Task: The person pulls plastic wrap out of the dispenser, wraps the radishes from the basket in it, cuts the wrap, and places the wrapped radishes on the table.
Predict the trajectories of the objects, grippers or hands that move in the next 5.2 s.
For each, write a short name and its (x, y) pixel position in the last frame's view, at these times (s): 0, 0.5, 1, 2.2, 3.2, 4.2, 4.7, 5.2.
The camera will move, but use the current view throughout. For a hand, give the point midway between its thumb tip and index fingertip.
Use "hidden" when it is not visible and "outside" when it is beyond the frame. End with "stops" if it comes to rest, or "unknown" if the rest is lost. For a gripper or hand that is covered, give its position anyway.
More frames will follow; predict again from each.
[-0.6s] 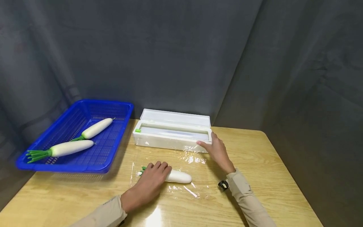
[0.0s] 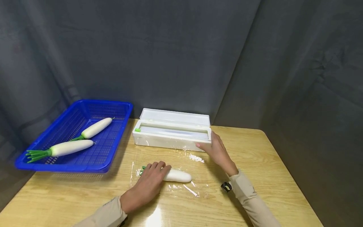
clear plastic wrap sheet: (171, 171) (171, 171) (171, 171) (171, 171) (171, 170) (171, 168) (172, 164) (173, 161)
left hand: (165, 174) (167, 176) (161, 176) (144, 189) (139, 186) (139, 182) (138, 177) (140, 167)
right hand: (204, 138) (207, 144) (205, 153) (204, 192) (212, 198) (208, 194) (208, 188) (207, 178)

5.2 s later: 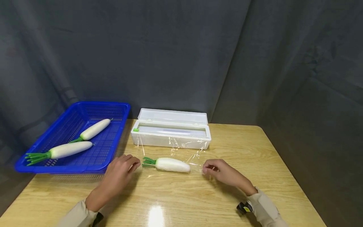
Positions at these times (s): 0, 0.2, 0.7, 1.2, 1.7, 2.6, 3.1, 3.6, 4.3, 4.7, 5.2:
white radish with green stalks: (168, 165) (168, 165) (168, 165) (168, 165) (168, 165) (166, 165) (168, 163) (170, 160) (169, 158) (168, 157) (169, 155)
clear plastic wrap sheet: (172, 159) (172, 159) (172, 159) (172, 158) (173, 159) (172, 159) (172, 157) (173, 155) (173, 154) (172, 153) (173, 151)
left hand: (140, 166) (142, 161) (143, 155) (143, 154) (155, 161) (162, 168) (157, 162) (159, 159) (161, 155) (163, 157) (163, 153)
right hand: (206, 174) (206, 170) (206, 165) (207, 165) (205, 159) (184, 169) (184, 167) (185, 165) (182, 160) (182, 157) (182, 155)

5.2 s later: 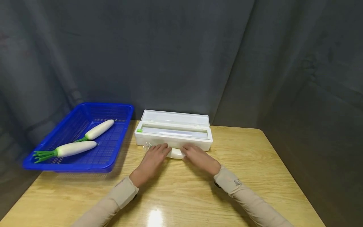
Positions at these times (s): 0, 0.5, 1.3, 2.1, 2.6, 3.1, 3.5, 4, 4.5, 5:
left hand: (166, 154) (167, 152) (169, 152) (170, 152) (172, 155) (171, 155) (170, 154) (161, 147) (149, 135) (142, 132)
right hand: (183, 156) (183, 156) (183, 153) (159, 134) (156, 134) stops

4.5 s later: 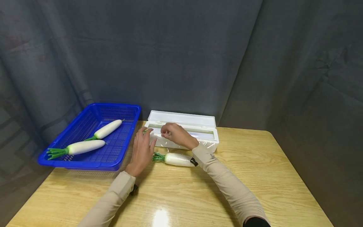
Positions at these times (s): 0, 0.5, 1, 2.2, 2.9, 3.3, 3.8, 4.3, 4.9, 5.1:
green slide cutter of the wrap dispenser: (145, 131) (145, 131) (145, 131) (148, 131) (160, 132) (165, 133) (175, 134) (183, 135) (195, 136) (197, 136)
left hand: (155, 135) (148, 132) stops
right hand: (162, 136) (162, 136) (154, 130) (150, 132) (162, 134) (167, 135) (178, 136) (185, 137) (197, 138) (199, 139)

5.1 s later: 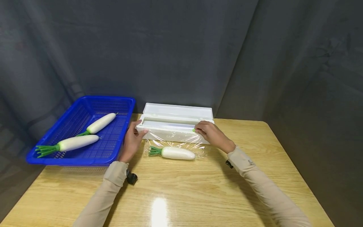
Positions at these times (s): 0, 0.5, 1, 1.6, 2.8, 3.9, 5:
white radish with green stalks: (173, 153) (173, 153) (173, 153) (173, 153) (173, 151) (174, 153) (175, 161)
clear plastic wrap sheet: (175, 147) (175, 147) (175, 147) (175, 147) (175, 146) (175, 150) (175, 155)
green slide cutter of the wrap dispenser: (195, 130) (200, 131) (209, 132) (212, 132) stops
left hand: (144, 126) (144, 126) (144, 126) (144, 126) (143, 126) (165, 153) (171, 163)
right hand: (197, 132) (202, 132) (212, 133) (216, 133) (183, 156) (185, 158) (183, 161)

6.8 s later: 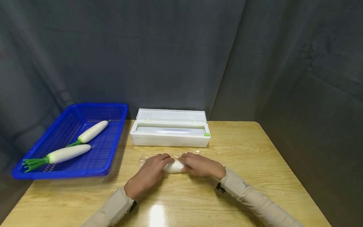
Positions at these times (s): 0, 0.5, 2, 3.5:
white radish with green stalks: (172, 166) (173, 163) (173, 156) (171, 153)
clear plastic wrap sheet: (173, 163) (175, 161) (175, 156) (174, 153)
left hand: (172, 169) (172, 165) (173, 155) (152, 156)
right hand: (182, 169) (185, 166) (190, 158) (194, 153)

